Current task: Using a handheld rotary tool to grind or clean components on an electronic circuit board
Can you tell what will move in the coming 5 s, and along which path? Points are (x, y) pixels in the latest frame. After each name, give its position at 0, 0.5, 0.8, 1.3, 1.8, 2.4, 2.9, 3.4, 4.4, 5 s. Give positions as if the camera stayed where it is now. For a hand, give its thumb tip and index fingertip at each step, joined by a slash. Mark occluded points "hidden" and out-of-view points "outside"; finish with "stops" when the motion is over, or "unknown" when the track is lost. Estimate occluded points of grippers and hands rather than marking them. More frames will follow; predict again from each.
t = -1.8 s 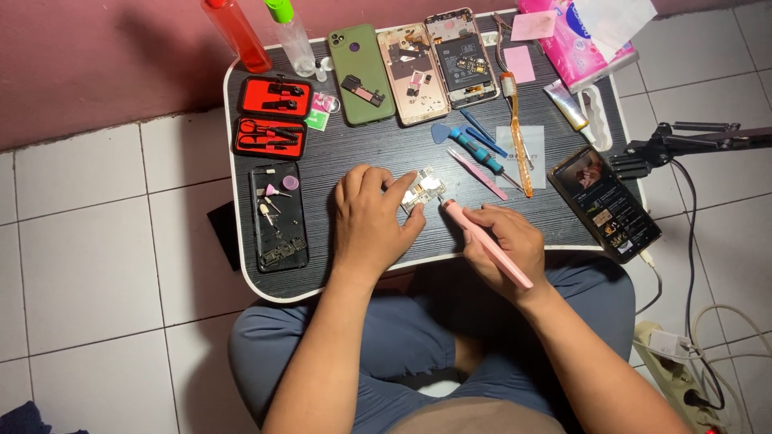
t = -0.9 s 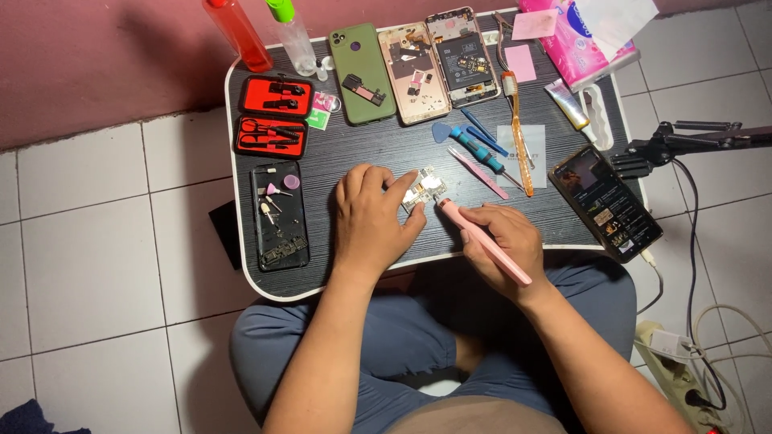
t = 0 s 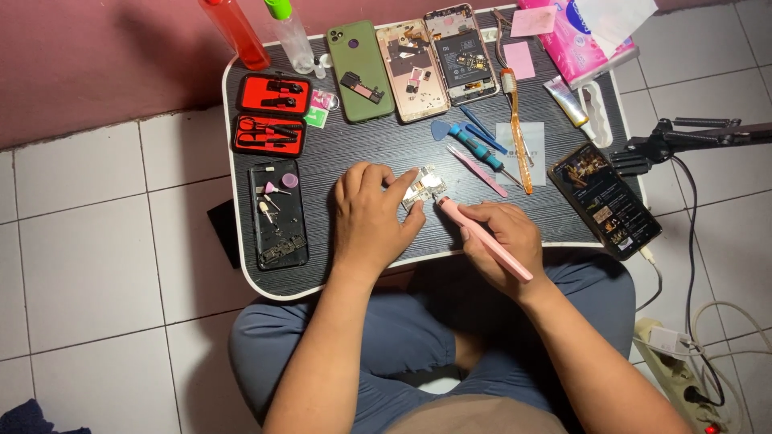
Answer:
pink rotary tool: (485, 239) (485, 238) (587, 199) (621, 185) (624, 203) (492, 236) (489, 236) stops
right hand: (463, 231)/(465, 212) (462, 232)/(464, 214) (534, 196)/(571, 190) (557, 200)/(610, 179) (576, 203)/(609, 193) (467, 230)/(466, 210) stops

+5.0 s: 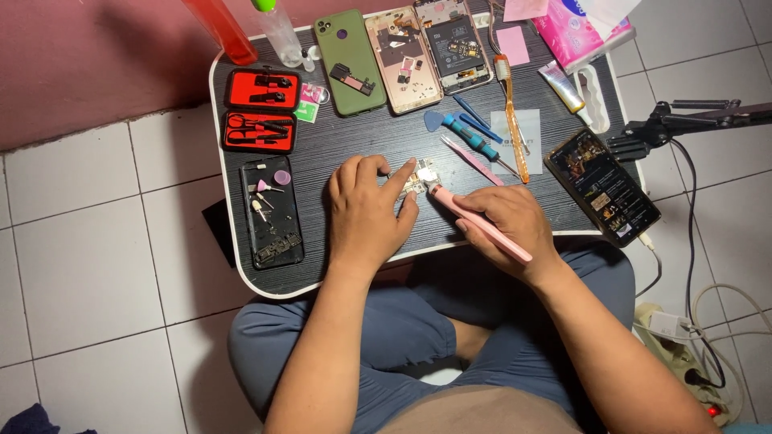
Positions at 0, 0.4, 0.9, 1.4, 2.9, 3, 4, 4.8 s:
left hand: (410, 195)/(412, 168) (410, 194)/(412, 167) (410, 194)/(412, 166) (411, 194)/(411, 163) (417, 191)/(423, 182) (418, 191)/(421, 182) (412, 189)/(404, 160) (412, 187)/(406, 162)

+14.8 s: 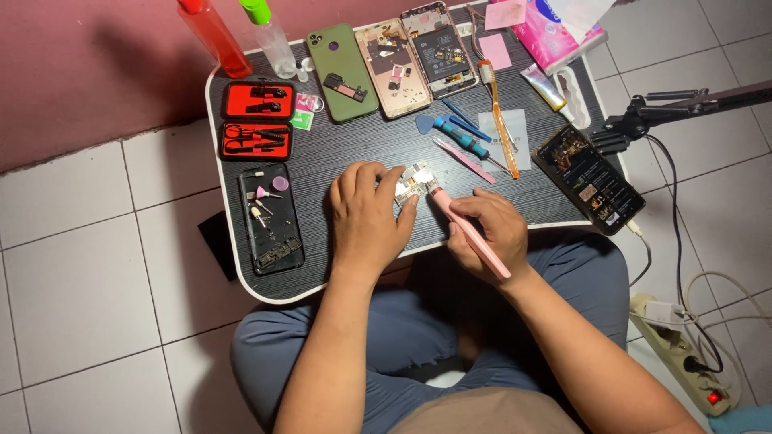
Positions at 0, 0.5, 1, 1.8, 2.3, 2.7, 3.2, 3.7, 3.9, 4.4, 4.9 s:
pink rotary tool: (469, 231) (482, 229) (476, 223) (476, 222) (476, 224) (476, 223) (477, 223) (480, 222) (479, 221) (567, 281) (549, 275)
right hand: (450, 223)/(455, 209) (464, 218)/(472, 206) (456, 215)/(458, 196) (453, 218)/(456, 203) (453, 217)/(455, 202) (453, 219)/(454, 203) (455, 220)/(456, 203) (456, 217)/(457, 201) (458, 218)/(457, 199) (543, 272)/(546, 250) (526, 266)/(539, 242)

